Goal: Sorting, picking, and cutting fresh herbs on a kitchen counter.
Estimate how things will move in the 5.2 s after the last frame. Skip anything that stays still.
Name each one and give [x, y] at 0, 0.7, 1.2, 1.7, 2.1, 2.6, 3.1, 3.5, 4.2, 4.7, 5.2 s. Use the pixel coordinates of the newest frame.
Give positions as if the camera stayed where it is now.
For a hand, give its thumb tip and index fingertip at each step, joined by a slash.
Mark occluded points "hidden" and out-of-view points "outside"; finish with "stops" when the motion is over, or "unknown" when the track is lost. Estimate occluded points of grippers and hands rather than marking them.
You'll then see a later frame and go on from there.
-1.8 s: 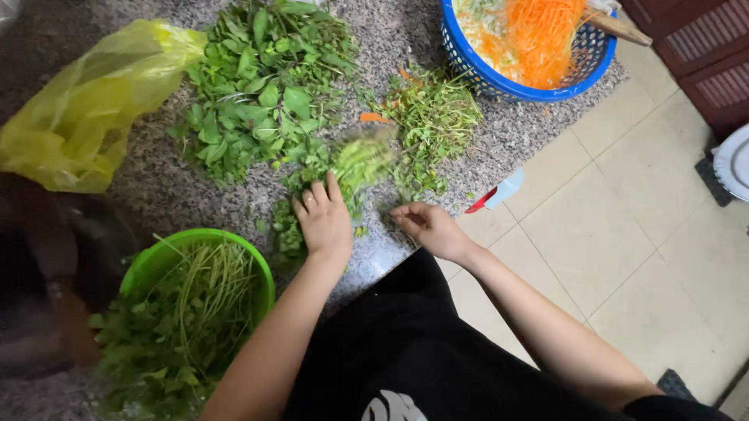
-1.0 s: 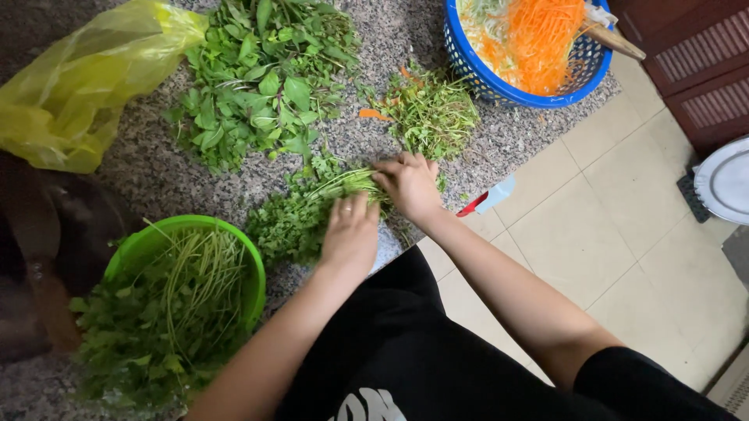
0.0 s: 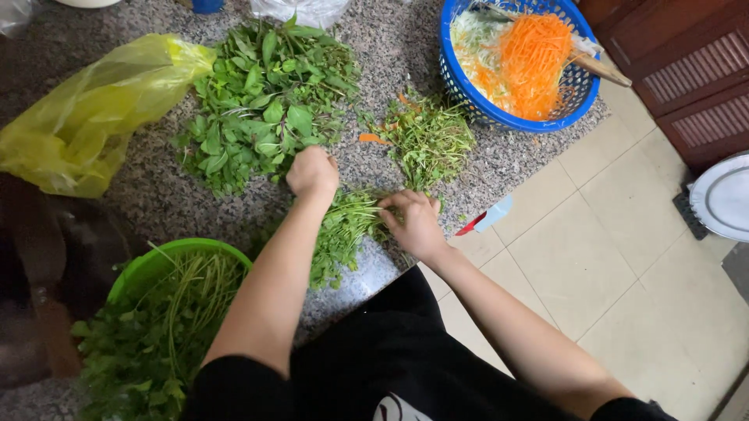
handful of cilantro sprigs: hidden hidden hidden hidden hidden hidden [322, 208] [318, 210] [328, 202] [375, 178] [415, 177]
left hand: [332, 164]/[330, 167] [317, 217]/[323, 231] [269, 242]/[264, 264] [208, 246]/[170, 267] [314, 213]/[311, 218] [372, 235]/[374, 230] [374, 229]/[370, 212] [369, 233]/[374, 220] [366, 232]/[371, 222] [364, 245]/[368, 219] [368, 251]/[368, 222]
right hand: [380, 215]/[382, 210] [355, 198]/[345, 187] [422, 140]/[418, 136] [369, 191]/[371, 185] [352, 186]/[354, 186] [365, 194]/[368, 190] [357, 206]/[354, 184] [357, 201]/[358, 193] [390, 153]/[393, 153] [463, 118]/[463, 115] [572, 124]/[569, 112]

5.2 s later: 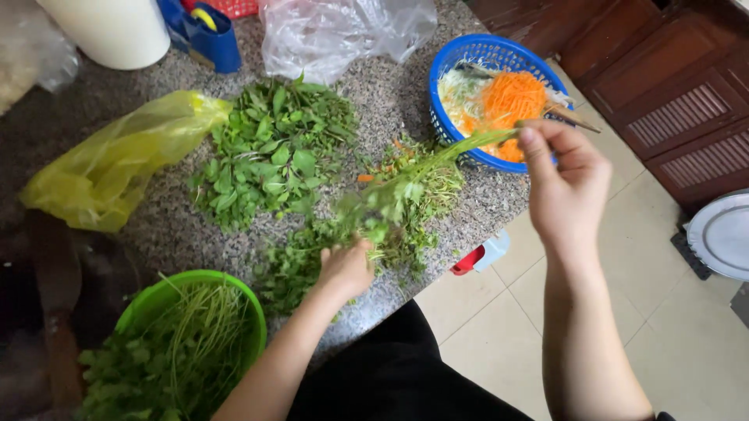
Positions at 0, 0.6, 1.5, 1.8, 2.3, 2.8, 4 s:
handful of cilantro sprigs: [404, 185] [406, 217] [363, 245] [361, 246] [354, 250] [338, 248] [268, 271]
left hand: [367, 267]/[367, 241] [427, 220]/[414, 199] [376, 232]/[388, 242] [371, 230]/[386, 238] [367, 234]/[376, 252] [353, 228]/[362, 247] [282, 226]/[299, 232]
right hand: [525, 135]/[523, 127] [456, 185]/[451, 182] [455, 177]/[464, 161] [410, 218]/[408, 208] [409, 223]/[405, 219] [395, 220]/[396, 218] [343, 263]/[345, 262]

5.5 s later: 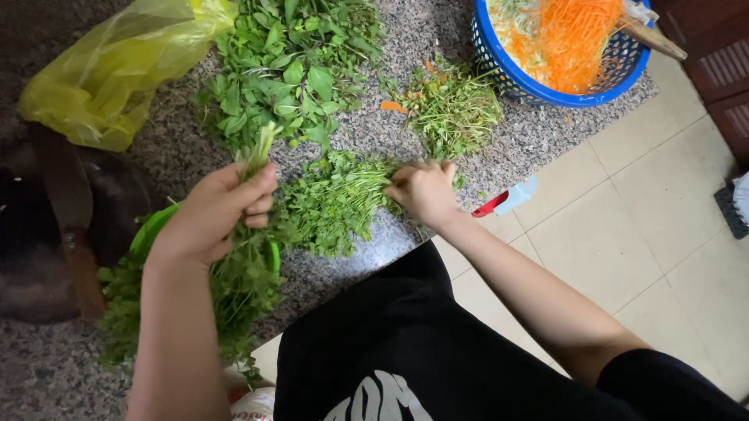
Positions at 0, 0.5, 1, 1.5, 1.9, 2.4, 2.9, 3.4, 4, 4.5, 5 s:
handful of cilantro sprigs: [248, 216] [275, 198] [330, 210] [334, 222] [285, 229] [219, 275] [220, 281] [214, 273] hidden hidden hidden
left hand: [271, 168]/[282, 177] [307, 156]/[324, 158] [352, 171]/[365, 176] [349, 174]/[363, 185] [312, 176]/[325, 182] [212, 236]/[203, 222] [249, 247]/[187, 225] [380, 231]/[388, 208] [380, 202]/[385, 194] [372, 203]/[382, 194] [416, 222]/[431, 212]
right hand: [386, 198]/[394, 188] [388, 177]/[388, 174] [390, 157]/[387, 141] [405, 150]/[401, 139] [447, 146]/[456, 112] [402, 180]/[398, 176] [405, 182]/[404, 164] [409, 167]/[412, 172] [423, 178]/[419, 172] [400, 193]/[404, 183] [411, 171]/[411, 165]

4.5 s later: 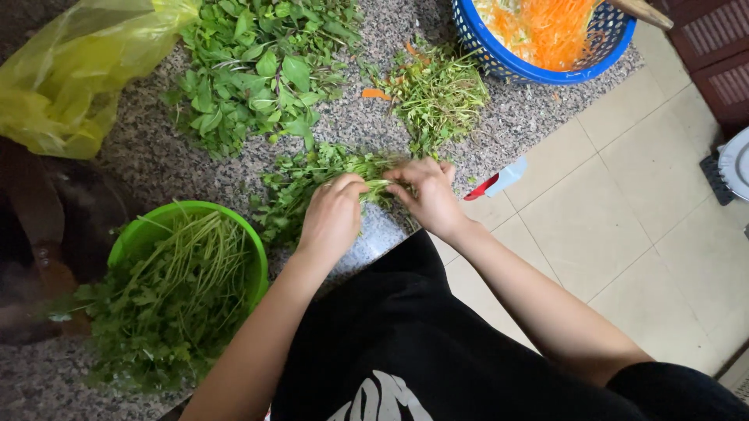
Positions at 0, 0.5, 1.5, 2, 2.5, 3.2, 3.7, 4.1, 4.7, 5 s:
large bunch of cilantro with roots: [322, 187] [322, 187] [322, 187] [322, 187] [354, 189] [328, 171] [329, 160] [341, 165] stops
small handful of cilantro sprigs: [357, 191] [351, 192] [337, 195] [313, 182] [300, 170] hidden hidden [319, 171] [335, 164] [346, 160]
left hand: [356, 201]/[366, 191] [401, 221]/[415, 210] [344, 178]/[357, 188] [329, 184]/[333, 190] [310, 167]/[326, 173] [369, 225]/[368, 219] [340, 171]/[337, 165] [323, 184]/[323, 194] [388, 205]/[385, 196] [383, 206]/[374, 196]
right hand: [384, 190]/[388, 180] [393, 167]/[394, 161] [437, 109]/[460, 89] [403, 200]/[403, 189] [410, 180]/[405, 184] [411, 129]/[411, 126] [420, 136]/[416, 137] [514, 85]/[503, 91] [458, 128]/[452, 124] [544, 82]/[529, 88]

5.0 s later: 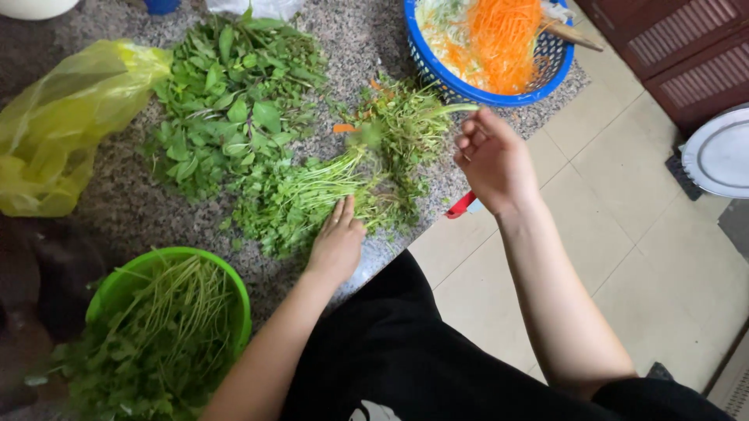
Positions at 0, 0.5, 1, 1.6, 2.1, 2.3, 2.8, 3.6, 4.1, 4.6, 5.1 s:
small handful of cilantro sprigs: [318, 193] [335, 182] [340, 192] [340, 190] [281, 203] [286, 211] [285, 208] [310, 201] [321, 236] [322, 237] [329, 241]
left hand: [363, 234]/[353, 224] [338, 189]/[350, 176] [345, 196]/[344, 205] [336, 194]/[340, 198] [288, 211]/[283, 222] [296, 213]/[291, 222] [297, 215]/[292, 222] [316, 192]/[338, 193] [331, 212]/[352, 211] [336, 226]/[352, 220] [339, 222]/[358, 226]
right hand: [485, 108]/[474, 114] [441, 138]/[435, 143] [395, 176]/[391, 170] [423, 126]/[409, 135] [382, 191]/[376, 166] [383, 190]/[382, 180] [371, 192]/[373, 188] [370, 214]/[365, 212] [377, 193]/[372, 187] [382, 170]/[376, 170] [375, 185]/[367, 182]

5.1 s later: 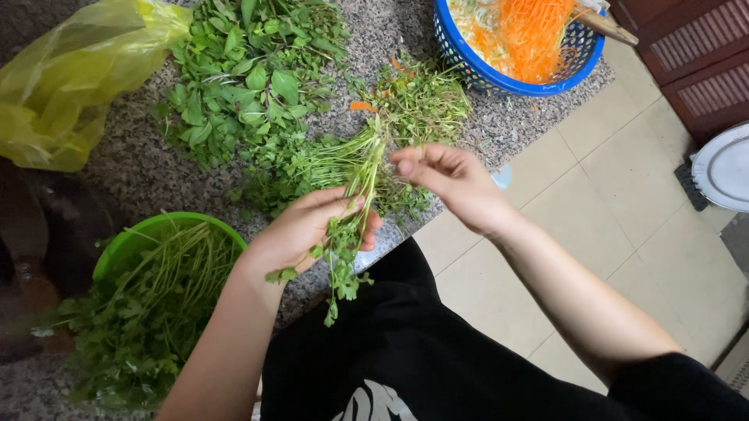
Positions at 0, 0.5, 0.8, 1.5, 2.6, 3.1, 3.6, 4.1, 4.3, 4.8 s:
small handful of cilantro sprigs: [351, 222] [353, 226] [354, 223] [336, 218] [332, 223] [331, 225] [334, 225] [340, 214] stops
left hand: [362, 203]/[381, 209] [363, 200]/[381, 214] [362, 207]/[382, 208] [346, 199]/[363, 200] [345, 204]/[366, 202] [342, 196]/[366, 200] [353, 202]/[369, 216] [349, 209]/[358, 216] [353, 211]/[359, 222] [344, 190]/[360, 210]
right hand: [404, 168]/[393, 164] [379, 179]/[378, 159] [379, 190]/[386, 164] [397, 176]/[403, 158] [388, 184]/[389, 179] [388, 185]/[392, 182] [389, 184]/[388, 183] [430, 128]/[431, 114] [381, 184]/[375, 158] [386, 177]/[383, 172]

